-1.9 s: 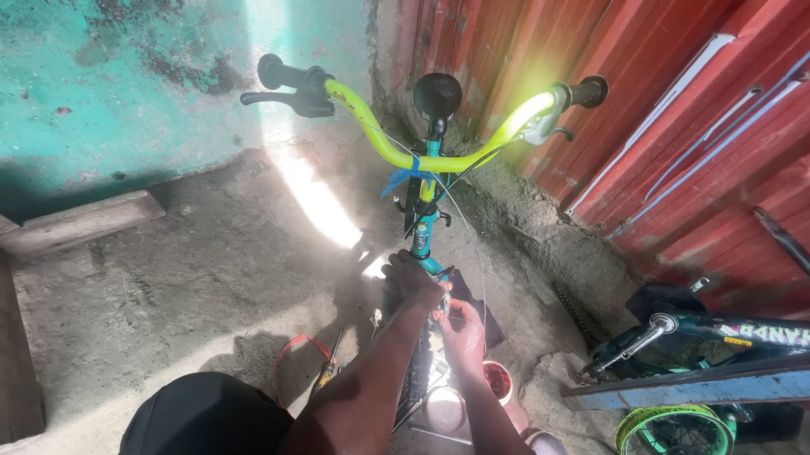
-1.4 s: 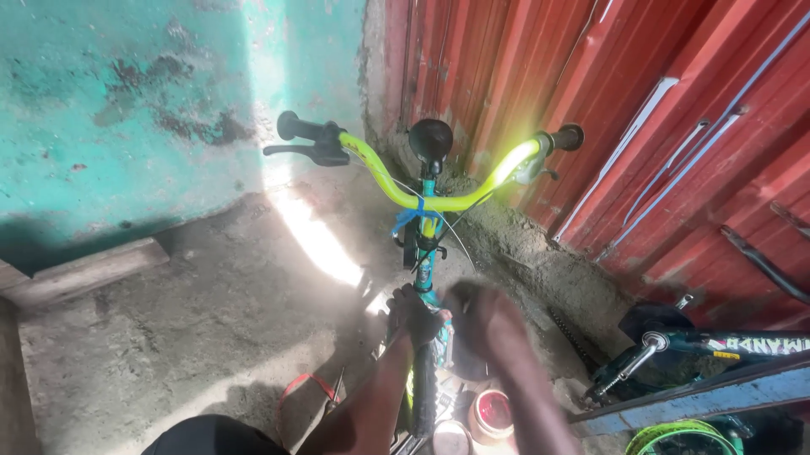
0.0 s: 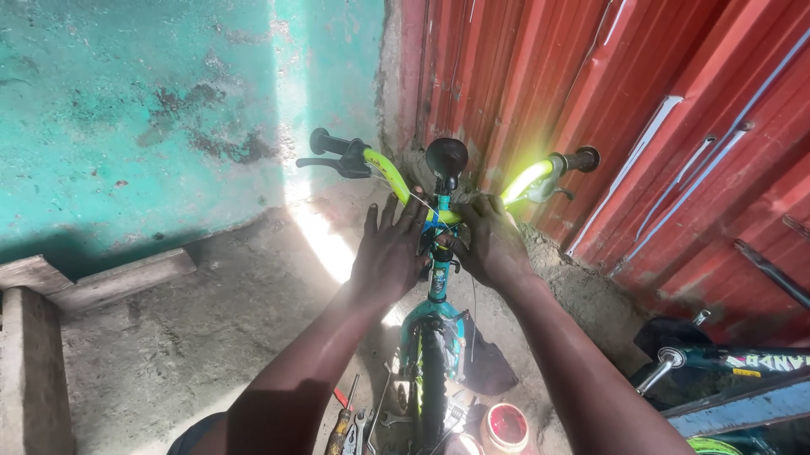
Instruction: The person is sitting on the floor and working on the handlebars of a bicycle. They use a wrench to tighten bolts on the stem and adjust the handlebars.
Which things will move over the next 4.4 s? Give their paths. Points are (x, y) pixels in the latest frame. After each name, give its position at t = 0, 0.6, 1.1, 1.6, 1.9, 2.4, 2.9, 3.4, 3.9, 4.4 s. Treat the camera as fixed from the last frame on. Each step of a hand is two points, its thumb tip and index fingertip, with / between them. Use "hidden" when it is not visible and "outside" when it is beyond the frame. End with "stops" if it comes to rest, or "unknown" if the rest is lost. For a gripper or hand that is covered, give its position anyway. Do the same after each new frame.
left hand: (426, 257)/(423, 204) (451, 275)/(433, 199) (463, 268)/(438, 198) (456, 273)/(446, 206) (420, 235)/(441, 201) (426, 237)/(451, 207) (434, 231)/(442, 218) (446, 228)/(448, 217) (438, 228)/(442, 217) (436, 230)/(439, 220)
right hand: (438, 238)/(455, 209) (438, 256)/(451, 208) (480, 232)/(470, 206) (488, 239)/(477, 214) (485, 239)/(476, 213) (472, 233)/(464, 214) (468, 248)/(465, 218) (471, 233)/(469, 221) (463, 231)/(461, 219) (462, 233)/(460, 219)

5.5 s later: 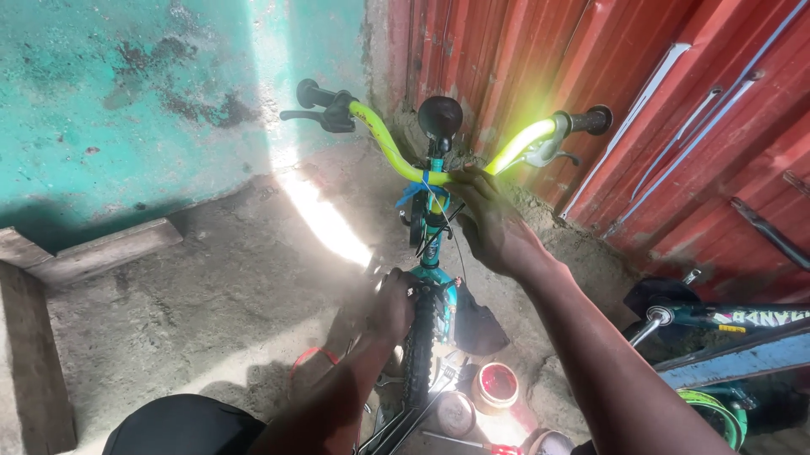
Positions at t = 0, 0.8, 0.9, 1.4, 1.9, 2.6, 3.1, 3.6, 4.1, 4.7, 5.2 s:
left hand: (412, 280)/(412, 278) (437, 320)/(397, 290) (438, 323)/(397, 292) (445, 323)/(398, 293) (451, 311)/(396, 286) (444, 337)/(402, 289) (436, 336)/(395, 295) (443, 332)/(400, 308) (432, 324)/(401, 308) (409, 308)/(406, 310) (437, 309)/(405, 306)
right hand: (463, 214)/(448, 188) (465, 224)/(442, 193) (464, 222)/(443, 191) (479, 207)/(459, 182) (504, 212)/(509, 176) (478, 194)/(465, 173) (469, 208)/(460, 173) (471, 207)/(460, 172) (458, 197)/(456, 175) (452, 197)/(447, 177) (453, 197)/(446, 178)

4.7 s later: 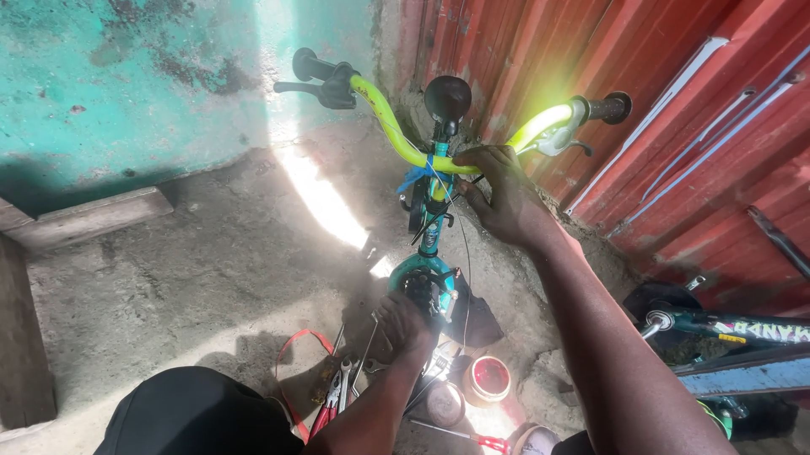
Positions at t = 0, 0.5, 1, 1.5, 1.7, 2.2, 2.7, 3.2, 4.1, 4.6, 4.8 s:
left hand: (407, 297)/(403, 299) (435, 299)/(403, 295) (402, 183)/(411, 195) (432, 171)/(431, 181) (431, 183)/(424, 189) (422, 179)/(425, 186) (422, 177)/(425, 182) (427, 175)/(435, 181) (423, 201)/(425, 194) (437, 178)/(437, 180) (438, 189)/(434, 184)
right hand: (461, 186)/(457, 164) (463, 186)/(456, 165) (465, 187)/(461, 164) (462, 188)/(455, 167) (461, 187)/(457, 166) (459, 186)/(459, 168) (463, 185)/(462, 167) (461, 185)/(461, 167) (459, 206)/(457, 162) (466, 207)/(456, 161) (468, 205)/(459, 161)

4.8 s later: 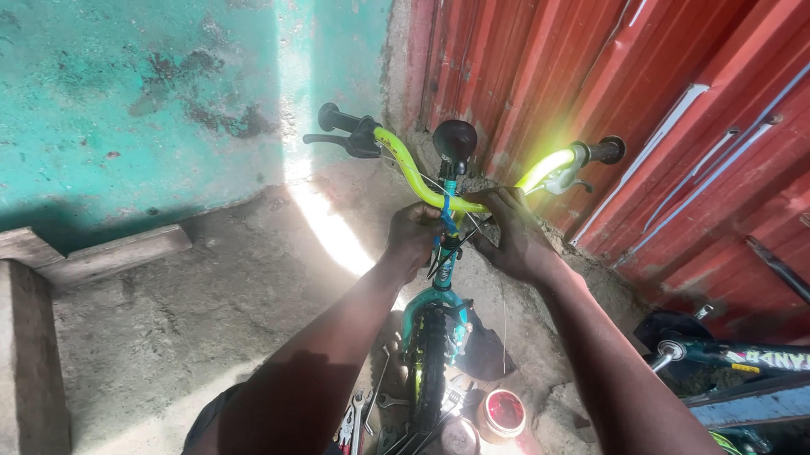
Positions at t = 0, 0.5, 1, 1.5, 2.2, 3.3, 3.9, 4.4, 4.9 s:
blue tie strip: (447, 216) (435, 201) (431, 200) (427, 199) (447, 209) (441, 219) (443, 212) (439, 201) hidden
left hand: (448, 223)/(444, 219) (438, 210)/(436, 212) (451, 199)/(446, 203) (431, 187)/(424, 194) (444, 206)/(432, 212) (436, 215)/(444, 215) (441, 214)/(439, 217) (437, 202)/(450, 218) (441, 206)/(451, 224)
right hand: (477, 240)/(468, 199) (481, 237)/(469, 198) (481, 237)/(468, 197) (483, 233)/(468, 197) (491, 240)/(479, 200) (485, 237)/(471, 196) (484, 236)/(471, 199) (476, 232)/(471, 197) (453, 203)/(442, 198)

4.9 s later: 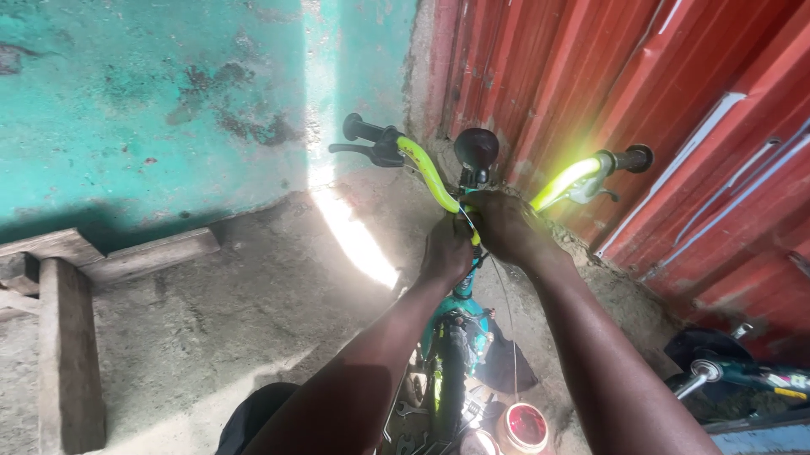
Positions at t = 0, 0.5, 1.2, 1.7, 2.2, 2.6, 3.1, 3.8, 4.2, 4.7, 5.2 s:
small teal bicycle with neon yellow handlebars: (467, 268) (469, 267) (474, 273) (473, 269) (472, 271) (474, 270) (492, 274) (483, 278) (481, 272) (472, 266) (473, 260)
left hand: (461, 216)/(471, 234) (458, 211)/(458, 238) (463, 219)/(467, 250) (464, 219)/(468, 249) (466, 219)/(468, 247) (465, 222)/(473, 248) (512, 270)/(499, 304) (449, 241)/(449, 239) (450, 232)/(456, 224) (460, 229)/(470, 199) (401, 164)/(422, 175)
right hand: (473, 213)/(461, 208) (474, 218)/(469, 215) (480, 213)/(485, 210) (485, 205)/(488, 203) (487, 206)/(483, 207) (487, 200)/(487, 199) (513, 197)/(512, 203) (495, 204)/(495, 204) (493, 217)/(483, 208) (532, 225)/(519, 204) (520, 232)/(513, 216)

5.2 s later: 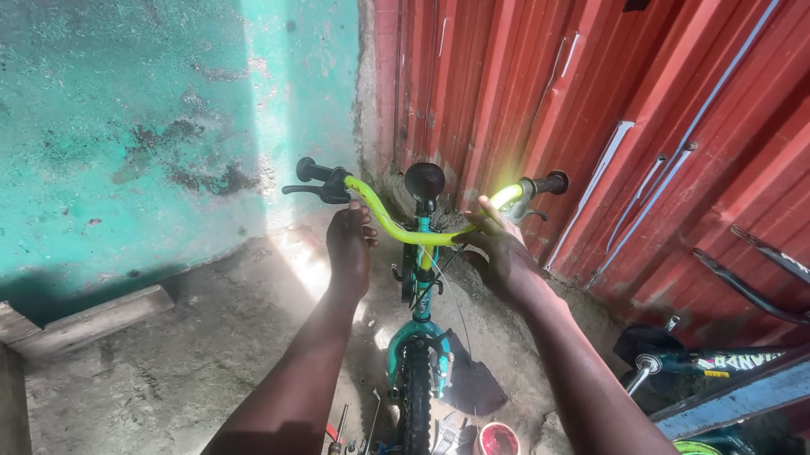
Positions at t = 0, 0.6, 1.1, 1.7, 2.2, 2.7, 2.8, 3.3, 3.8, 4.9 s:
left hand: (348, 203)/(369, 212) (362, 220)/(389, 239) (395, 232)/(398, 230) (391, 236)/(394, 234) (390, 234)/(392, 232) (392, 233)/(394, 235) (393, 235)/(395, 236) (392, 234)/(392, 237) stops
right hand: (463, 255)/(455, 241) (501, 223)/(498, 211) (527, 217)/(519, 218) (519, 180)/(504, 195) (522, 173)/(510, 188) (528, 231)/(569, 164) (538, 231)/(548, 170) (533, 208)/(534, 188) (536, 213)/(536, 189) (530, 206)/(533, 187)

